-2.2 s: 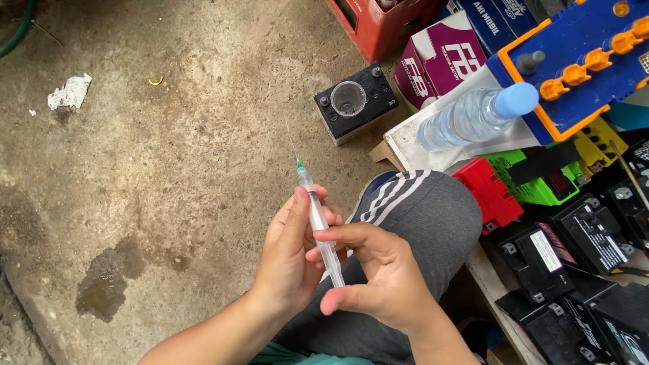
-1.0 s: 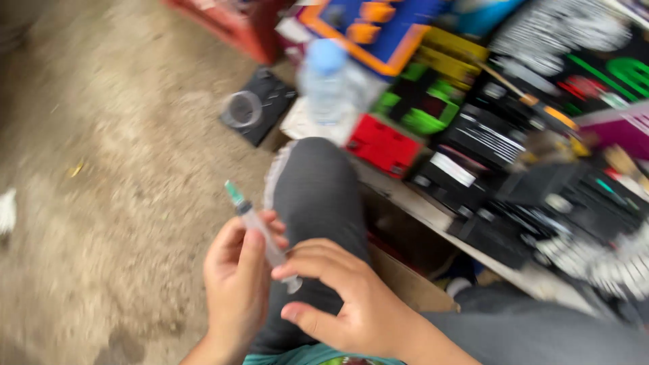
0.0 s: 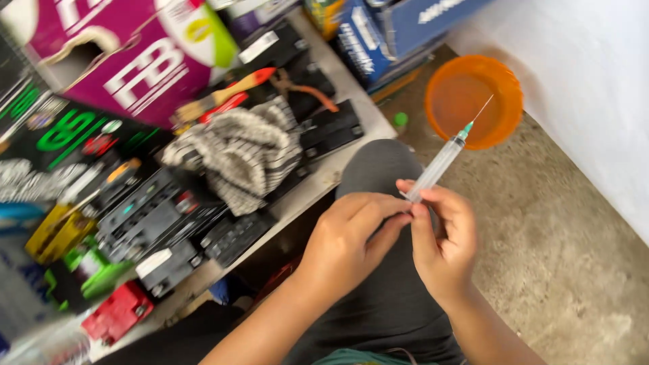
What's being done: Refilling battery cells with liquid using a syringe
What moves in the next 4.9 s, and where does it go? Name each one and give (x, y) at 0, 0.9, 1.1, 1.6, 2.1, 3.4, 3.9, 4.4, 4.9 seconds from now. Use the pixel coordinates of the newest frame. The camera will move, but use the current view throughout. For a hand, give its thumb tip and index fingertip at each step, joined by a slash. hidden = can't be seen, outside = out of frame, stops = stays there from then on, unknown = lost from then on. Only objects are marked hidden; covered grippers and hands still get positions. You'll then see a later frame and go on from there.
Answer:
clear plastic syringe with green needle hub: (436, 169) (472, 123) (472, 120) (466, 122) (471, 117) (467, 115) (468, 112) stops
left hand: (406, 218)/(408, 206) (459, 147)/(460, 139) (465, 144)/(461, 135) (452, 139)/(448, 140) (457, 138)/(454, 139) (450, 137)/(450, 135) (446, 130)/(452, 130) (452, 127)/(456, 133) (454, 134)/(453, 138)
right hand: (420, 208)/(423, 197) (457, 148)/(461, 139) (456, 145)/(458, 136) (453, 139)/(456, 133) (455, 138)/(459, 132) (457, 137)/(458, 123) (456, 136)/(458, 118) (457, 133)/(459, 117) (459, 132)/(463, 114)

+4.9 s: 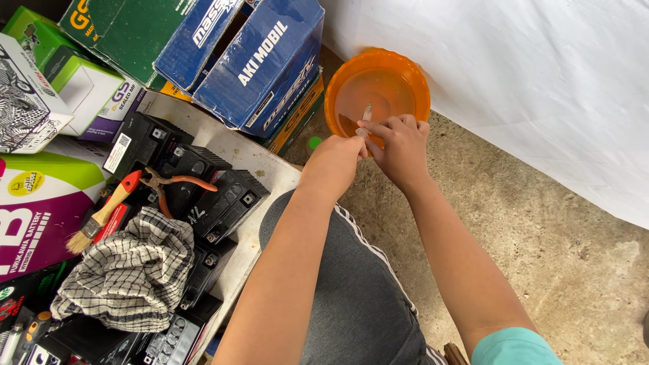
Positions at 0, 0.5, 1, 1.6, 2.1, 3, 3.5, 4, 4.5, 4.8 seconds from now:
clear plastic syringe with green needle hub: (365, 122) (365, 122) (365, 121) (365, 122) (364, 120) (363, 121) (363, 120) (361, 122) (372, 136) (366, 145)
left hand: (354, 156)/(355, 161) (356, 159)/(356, 163) (356, 161)/(356, 164) (354, 160)/(356, 163) (352, 160)/(355, 163) (351, 161)/(355, 163) (353, 161)/(355, 163) (353, 164)/(353, 167) (356, 173)/(349, 125) (298, 196)/(291, 153)
right hand: (368, 143)/(363, 125) (369, 140)/(364, 122) (367, 139)/(364, 122) (367, 137)/(365, 122) (367, 136)/(364, 122) (367, 137)/(364, 122) (365, 138)/(363, 123) (365, 137)/(361, 123) (372, 141)/(372, 123) (368, 157)/(365, 136)

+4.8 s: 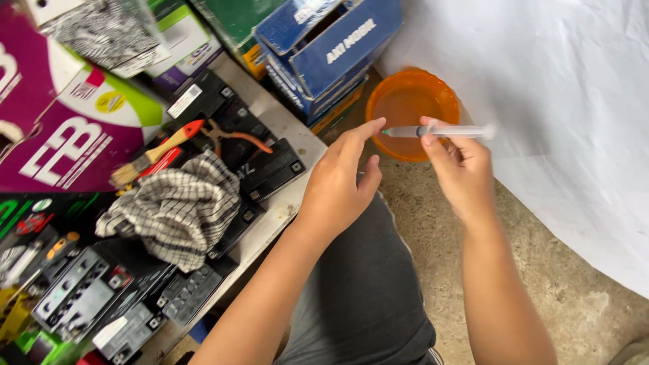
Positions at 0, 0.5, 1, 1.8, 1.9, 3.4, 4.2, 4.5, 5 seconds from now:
clear plastic syringe with green needle hub: (428, 131) (269, 213) (74, 325) outside outside outside outside outside (16, 309)
left hand: (372, 157)/(381, 117) (248, 247)/(230, 208) (109, 351)/outside outside outside outside stops
right hand: (427, 141)/(428, 124) (267, 226)/(263, 213) (94, 337)/(28, 242) outside outside outside outside outside (2, 322)/(23, 301)

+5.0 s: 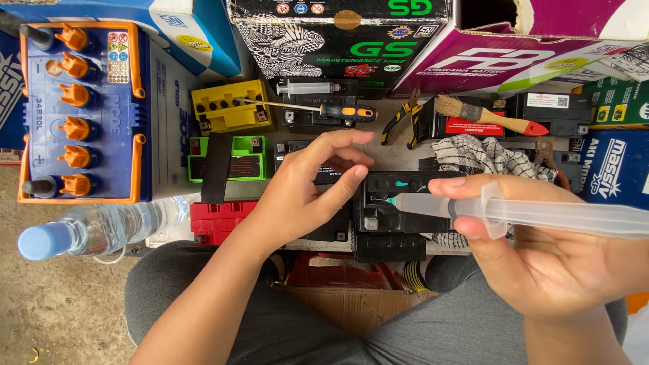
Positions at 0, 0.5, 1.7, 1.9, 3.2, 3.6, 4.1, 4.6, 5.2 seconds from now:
clear plastic syringe with green needle hub: (469, 208) (461, 189) (487, 182) (481, 180) (484, 190) stops
right hand: (468, 214)/(447, 192) (460, 191)/(539, 150) (488, 175)/(480, 175) (481, 174)/(477, 181) (482, 190)/(490, 185) (479, 188)/(488, 180) (479, 189)/(492, 181) (478, 188)/(501, 180) (483, 193)/(638, 153)

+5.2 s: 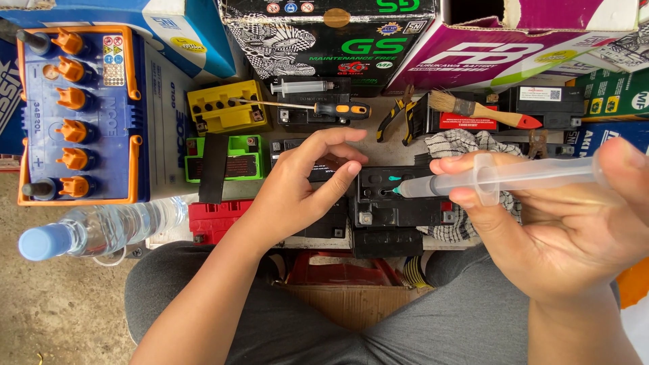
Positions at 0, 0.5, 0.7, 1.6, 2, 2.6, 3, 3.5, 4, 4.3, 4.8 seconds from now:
clear plastic syringe with green needle hub: (469, 181) (468, 183) (467, 176) (456, 183) (456, 183) (454, 184) (451, 185) (451, 184) (449, 186) (444, 187) (440, 187)
right hand: (471, 184)/(610, 138) (467, 187)/(594, 151) (462, 181)/(600, 131) (452, 192)/(551, 161) (454, 191)/(543, 158) (455, 189)/(525, 157) (450, 191)/(511, 154) (458, 188)/(505, 156) (450, 190)/(495, 158) (450, 193)/(494, 169) (453, 190)/(481, 173)

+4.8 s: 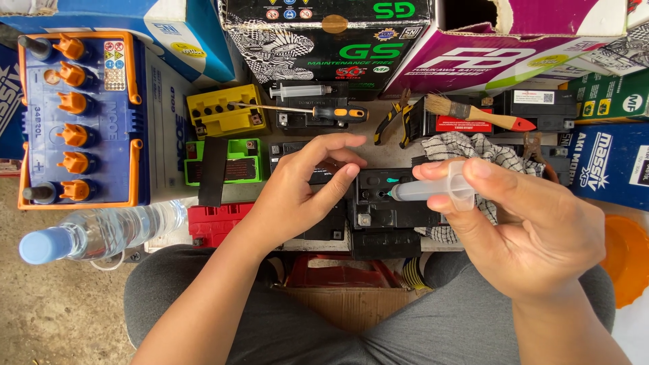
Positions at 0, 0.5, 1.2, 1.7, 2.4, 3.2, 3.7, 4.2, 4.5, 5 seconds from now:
clear plastic syringe with green needle hub: (436, 188) (433, 189) (497, 168) (456, 143) (406, 163) (402, 152) (403, 150) (403, 149) (405, 150) (418, 153)
left hand: (353, 170)/(362, 141) (354, 171)/(362, 143) (353, 170)/(363, 143) (355, 170)/(363, 141) (376, 178)/(397, 150) (387, 188)/(396, 157) (390, 185)/(400, 160) (392, 187)/(402, 161) (392, 189)/(402, 164) (397, 191)/(410, 162)
right hand: (449, 191)/(476, 174) (449, 189)/(471, 173) (539, 165)/(582, 112) (495, 132)/(511, 79) (436, 157)/(427, 122) (426, 131)/(400, 115) (428, 126)/(401, 108) (431, 121)/(401, 106) (434, 121)/(407, 108) (450, 131)/(422, 104)

